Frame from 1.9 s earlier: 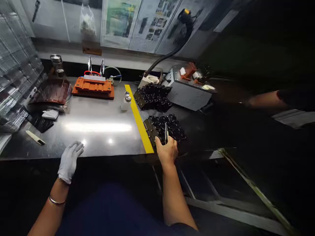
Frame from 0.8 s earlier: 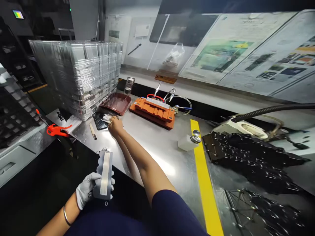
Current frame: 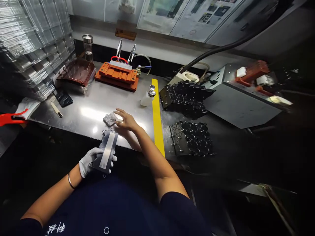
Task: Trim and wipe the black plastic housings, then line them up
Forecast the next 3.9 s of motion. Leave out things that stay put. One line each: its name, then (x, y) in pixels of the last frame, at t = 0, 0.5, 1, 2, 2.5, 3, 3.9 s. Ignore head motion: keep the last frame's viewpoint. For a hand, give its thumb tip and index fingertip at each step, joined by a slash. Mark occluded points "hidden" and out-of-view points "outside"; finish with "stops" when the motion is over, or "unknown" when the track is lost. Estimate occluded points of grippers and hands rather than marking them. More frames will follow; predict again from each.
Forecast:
black plastic housing: (106, 151) (113, 143) (116, 144) (111, 143) stops
slim metal trimming knife: (120, 121) (154, 93) (157, 91) (114, 147) (124, 129) (134, 124) (137, 123)
folded white wiping cloth: (111, 119) (152, 91) (154, 91) (114, 137) (122, 126) (129, 123) (134, 124)
left hand: (104, 151)/(114, 153) (109, 135)/(120, 145) (109, 135)/(123, 147) (108, 132)/(121, 139) (106, 132)/(121, 143) (107, 131)/(121, 146) (106, 132)/(116, 139)
right hand: (116, 123)/(112, 112) (147, 97)/(150, 92) (152, 90)/(158, 90) (114, 139)/(114, 130) (118, 137)/(119, 129) (127, 123)/(129, 120) (130, 125)/(136, 119)

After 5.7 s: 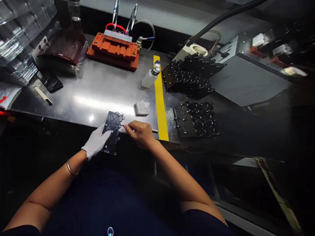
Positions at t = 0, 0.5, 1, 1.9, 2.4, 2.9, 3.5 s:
black plastic housing: (112, 132) (112, 132) (111, 132) (111, 132) (119, 145) (98, 145) (91, 156)
slim metal trimming knife: (140, 128) (140, 127) (138, 124) (137, 134) (132, 134) (122, 147) (113, 157)
left hand: (113, 130)/(114, 127) (112, 130)/(114, 128) (112, 131)/(113, 127) (111, 130)/(113, 127) (110, 154)/(116, 148) (87, 154)/(86, 144) (91, 155)/(93, 146)
right hand: (124, 126)/(128, 131) (123, 125)/(129, 128) (123, 124)/(128, 128) (125, 127)/(126, 132) (123, 139)/(124, 135) (114, 151)/(116, 145) (113, 157)/(109, 154)

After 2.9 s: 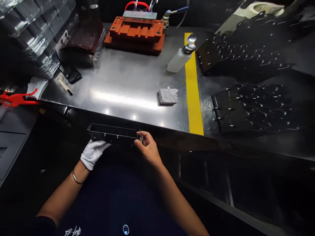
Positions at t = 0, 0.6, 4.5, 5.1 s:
black plastic housing: (114, 134) (108, 144) (109, 145) (102, 164)
slim metal trimming knife: (141, 138) (131, 148) (124, 156) (140, 151)
left hand: (103, 143)/(103, 133) (108, 143)/(110, 135) (112, 143)/(109, 136) (105, 158)/(114, 158)
right hand: (132, 142)/(134, 136) (131, 147)/(126, 144) (121, 156)/(119, 155) (136, 153)/(133, 151)

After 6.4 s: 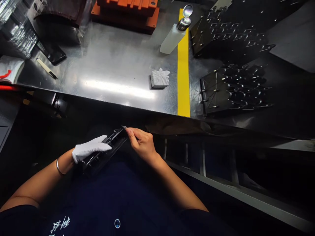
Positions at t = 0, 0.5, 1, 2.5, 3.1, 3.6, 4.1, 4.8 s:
black plastic housing: (103, 150) (104, 146) (113, 136) (116, 148) (111, 142) (111, 141) (115, 140) (113, 134)
slim metal trimming knife: (128, 129) (132, 128) (145, 136) (133, 148) (135, 140) (137, 139) (149, 133) (130, 138)
left hand: (112, 147)/(113, 146) (112, 140)/(113, 136) (109, 146)/(103, 127) (108, 150)/(116, 145) (110, 144)/(113, 134) (110, 142)/(114, 133) (106, 143)/(108, 132) (108, 138)/(111, 124)
right hand: (127, 131)/(123, 132) (132, 130)/(125, 130) (124, 143)/(139, 144) (133, 148)/(149, 155) (125, 155)/(132, 141) (124, 152)/(138, 146) (124, 152)/(137, 139) (118, 143)/(119, 137)

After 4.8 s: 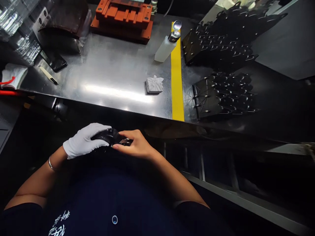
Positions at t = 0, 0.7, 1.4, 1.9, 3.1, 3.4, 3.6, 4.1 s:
black plastic housing: (109, 138) (101, 137) (100, 139) (102, 138) (101, 140) (102, 140) (103, 141) (114, 135)
slim metal trimming knife: (125, 141) (120, 135) (119, 131) (120, 136) (121, 146) (121, 146) (121, 147) (148, 140)
left hand: (105, 141)/(108, 128) (102, 135)/(106, 132) (101, 139)/(106, 136) (101, 136)/(105, 134) (103, 142)/(105, 140) (105, 142)/(107, 142) (103, 140)/(106, 142) (104, 146)/(104, 144)
right hand: (114, 146)/(116, 141) (121, 136)/(117, 133) (119, 132)/(118, 134) (120, 139)/(117, 140) (115, 155)/(122, 152) (118, 151)/(124, 151) (120, 151)/(126, 154) (129, 144)/(127, 134)

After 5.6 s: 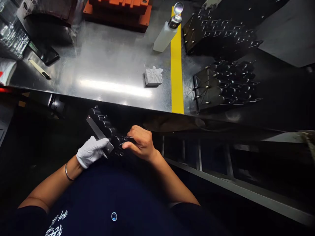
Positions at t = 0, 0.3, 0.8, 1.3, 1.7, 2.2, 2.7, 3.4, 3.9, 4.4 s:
black plastic housing: (105, 132) (108, 134) (111, 140) (116, 144) (102, 130) (105, 132) (105, 132) (104, 133) (110, 143) (94, 128)
slim metal trimming knife: (128, 138) (132, 129) (141, 131) (146, 144) (126, 129) (134, 130) (125, 136) (126, 138) (137, 128) (125, 140)
left hand: (110, 140)/(111, 140) (107, 134)/(110, 132) (108, 137)/(112, 135) (111, 139)/(115, 138) (105, 134)/(107, 131) (104, 134)/(106, 131) (106, 134)/(110, 130) (110, 136)/(111, 135) (114, 142)/(112, 142) (110, 140)/(105, 133)
right hand: (121, 146)/(128, 143) (131, 131)/(129, 137) (129, 136)/(134, 140) (136, 154)/(148, 156) (126, 131)/(122, 134) (133, 130)/(124, 133) (126, 139)/(119, 138) (126, 139)/(120, 139) (135, 129)/(128, 130) (124, 140)/(124, 151)

